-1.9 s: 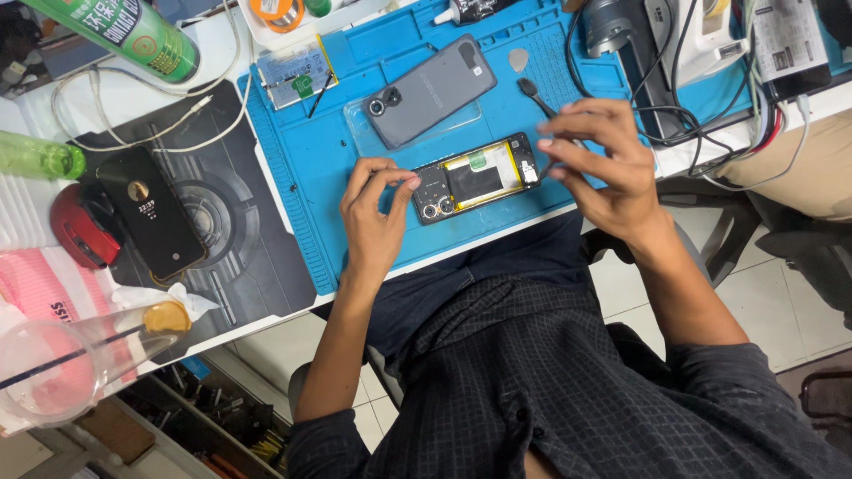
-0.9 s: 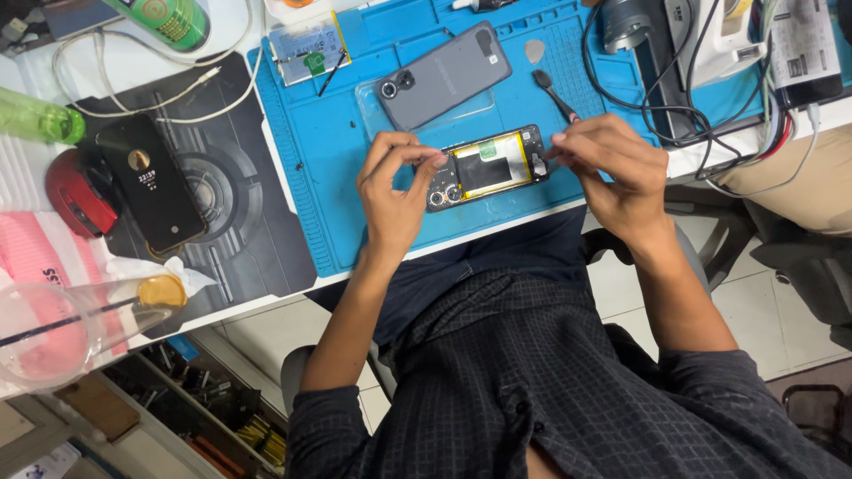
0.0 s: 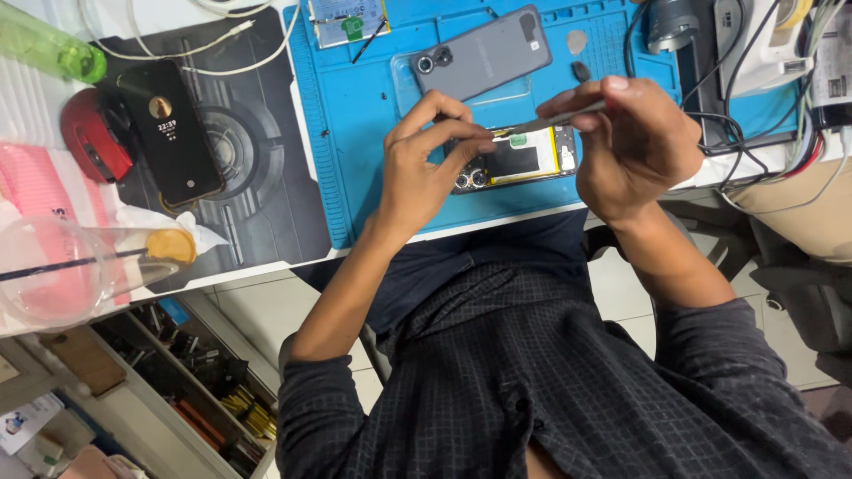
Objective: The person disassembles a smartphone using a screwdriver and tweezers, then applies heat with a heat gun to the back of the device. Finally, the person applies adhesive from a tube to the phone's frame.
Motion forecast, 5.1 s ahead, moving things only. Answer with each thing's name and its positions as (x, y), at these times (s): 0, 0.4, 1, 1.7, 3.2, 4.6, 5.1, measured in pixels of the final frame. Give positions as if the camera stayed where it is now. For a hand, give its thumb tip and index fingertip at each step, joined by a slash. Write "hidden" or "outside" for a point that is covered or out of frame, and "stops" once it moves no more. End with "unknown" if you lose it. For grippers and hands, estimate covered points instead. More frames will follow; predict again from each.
small silver screwdriver with red cap: (552, 118) (558, 105) (582, 102) (547, 111) (484, 148) (487, 144) hidden
left hand: (488, 145)/(489, 134) (497, 134)/(494, 121) (512, 133)/(509, 121) (503, 139)/(504, 130) (473, 177)/(482, 171) (476, 207)/(472, 135) (476, 204)/(472, 136)
right hand: (581, 104)/(610, 75) (583, 96)/(610, 63) (611, 94)/(642, 64) (547, 106)/(571, 73) (488, 151)/(485, 127) (489, 154)/(481, 128) (484, 165)/(481, 130)

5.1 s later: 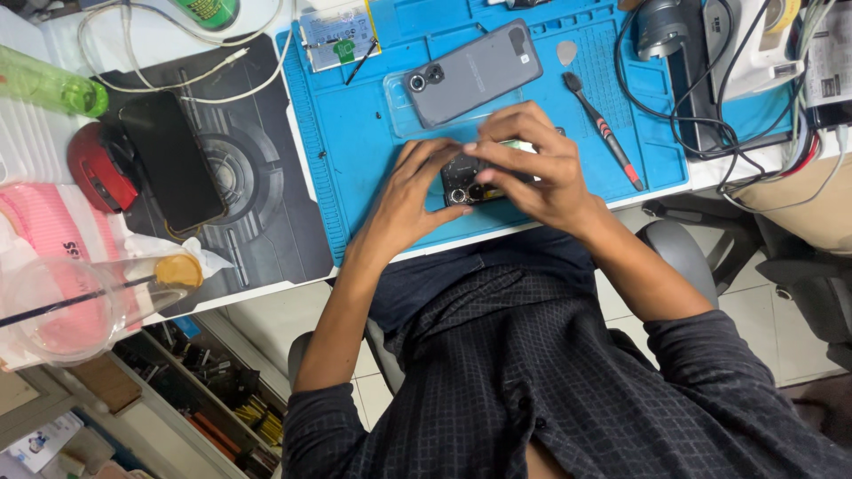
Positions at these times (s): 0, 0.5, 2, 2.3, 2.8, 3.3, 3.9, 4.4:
right hand: (474, 180)/(468, 147) (463, 187)/(460, 157) (480, 181)/(479, 145) (476, 182)/(476, 153) (488, 168)/(473, 153) (482, 165)/(474, 150) (487, 168)/(476, 152) (473, 181)/(477, 156)

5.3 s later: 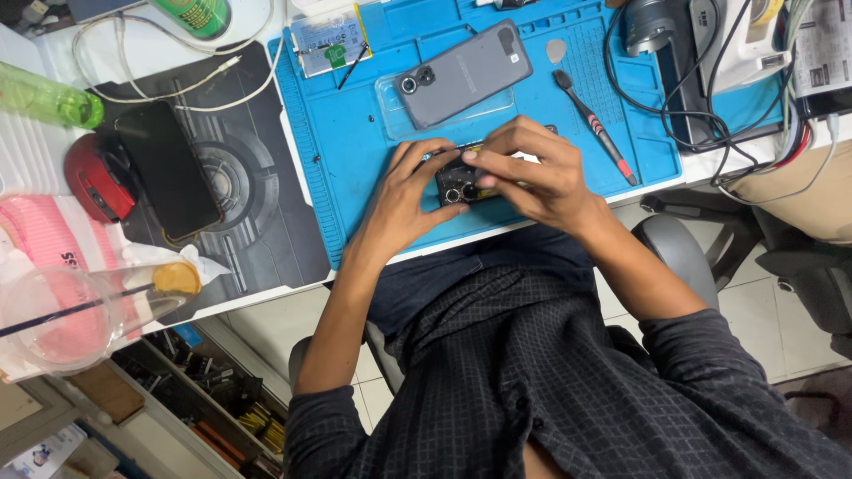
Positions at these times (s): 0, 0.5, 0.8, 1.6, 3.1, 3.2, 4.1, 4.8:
opened smartphone with exposed battery: (495, 169) (495, 169) (495, 169) (506, 170) (473, 123) (475, 122) outside (489, 72)
small silver screwdriver with red cap: (470, 162) hidden hidden (471, 169) (563, 115) (562, 104) stops
left hand: (465, 215)/(459, 154) (466, 213)/(459, 156) (468, 213)/(460, 155) (463, 216)/(450, 148) (386, 90)/(435, 36) (405, 91)/(447, 37) outside (422, 44)/(515, 2)
right hand: (473, 181)/(467, 155) (467, 190)/(462, 160) (462, 188)/(463, 148) (468, 183)/(467, 164) (553, 117)/(563, 74) (565, 95)/(577, 50) outside outside

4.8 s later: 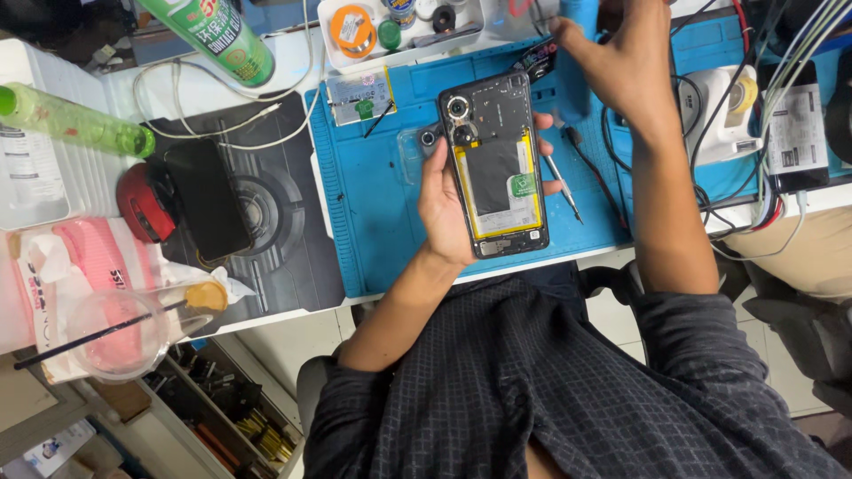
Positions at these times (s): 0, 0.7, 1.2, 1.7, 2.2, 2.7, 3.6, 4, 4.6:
opened smartphone with exposed battery: (494, 165) (471, 138) (463, 141) (458, 139) (458, 138) (462, 138) (478, 149) (484, 156) (497, 171)
blue rotary tool with thin metal rod: (575, 60) (572, 268) (553, 297) (551, 295) (549, 291) (549, 289) (548, 281) stops
left hand: (439, 135)/(519, 112) (422, 126)/(486, 97) (413, 135)/(478, 107) (407, 133)/(469, 103) (410, 133)/(474, 106) (414, 134)/(480, 109) (430, 138)/(496, 121) (437, 143)/(504, 127) (452, 156)/(520, 145)
right hand: (567, 26)/(583, 15) (556, 271)/(560, 208) (541, 305)/(547, 239) (539, 303)/(545, 236) (538, 299)/(545, 232) (539, 297)/(545, 230) (535, 290)/(543, 222) stops

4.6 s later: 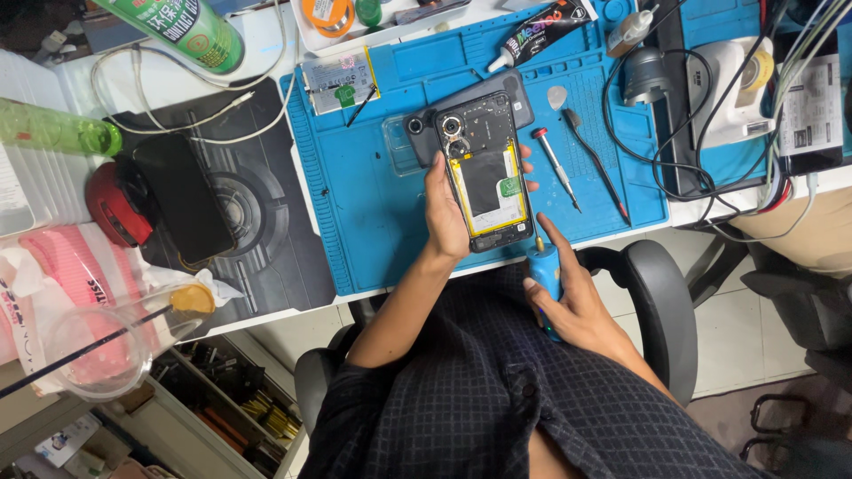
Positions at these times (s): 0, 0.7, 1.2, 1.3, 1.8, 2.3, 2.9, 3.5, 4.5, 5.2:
opened smartphone with exposed battery: (483, 172) (488, 186) (488, 190) (486, 186) (482, 185) (489, 198) (480, 187) (494, 215) (493, 215) (503, 224)
left hand: (436, 151)/(508, 137) (443, 169)/(512, 155) (442, 171)/(511, 156) (439, 170)/(508, 153) (434, 172)/(505, 150) (446, 181)/(512, 164) (433, 175)/(504, 153) (455, 199)/(520, 188) (453, 202)/(519, 185) (465, 214)/(523, 197)
right hand: (527, 285)/(541, 216) (530, 287)/(545, 217) (529, 289)/(550, 216) (529, 290)/(550, 216) (528, 292)/(550, 217) (529, 291)/(554, 217) (528, 294)/(550, 220) (530, 293)/(556, 218) stops

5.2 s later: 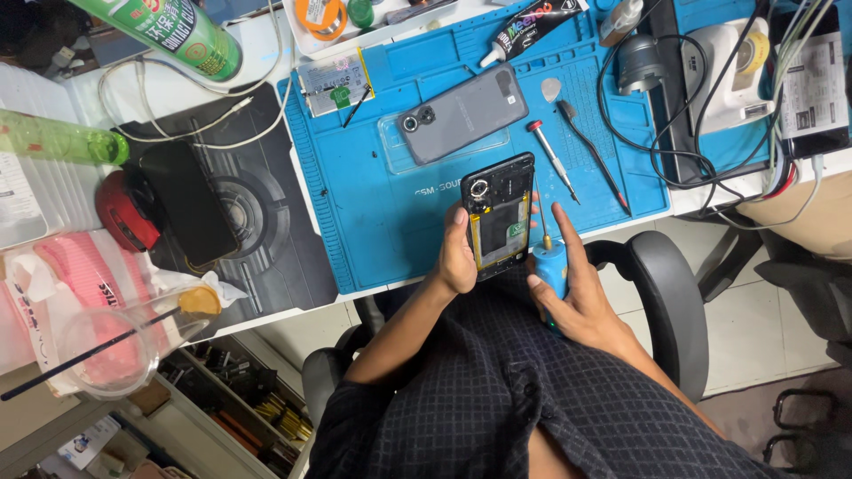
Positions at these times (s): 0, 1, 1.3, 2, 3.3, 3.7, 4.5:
opened smartphone with exposed battery: (498, 216) (514, 248) (489, 222) (490, 232) (471, 231) stops
blue rotary tool with thin metal rod: (551, 274) (574, 266) (568, 263) (576, 258) (590, 250) stops
left hand: (460, 207)/(518, 188) (477, 221)/(542, 224) (454, 199)/(514, 194) (460, 204)/(514, 205) (444, 199)/(497, 212) (448, 203)/(495, 221) (447, 204)/(493, 224)
right hand: (534, 283)/(558, 207) (553, 269)/(590, 196) (551, 277)/(579, 202) (562, 273)/(589, 191) (580, 271)/(596, 182) stops

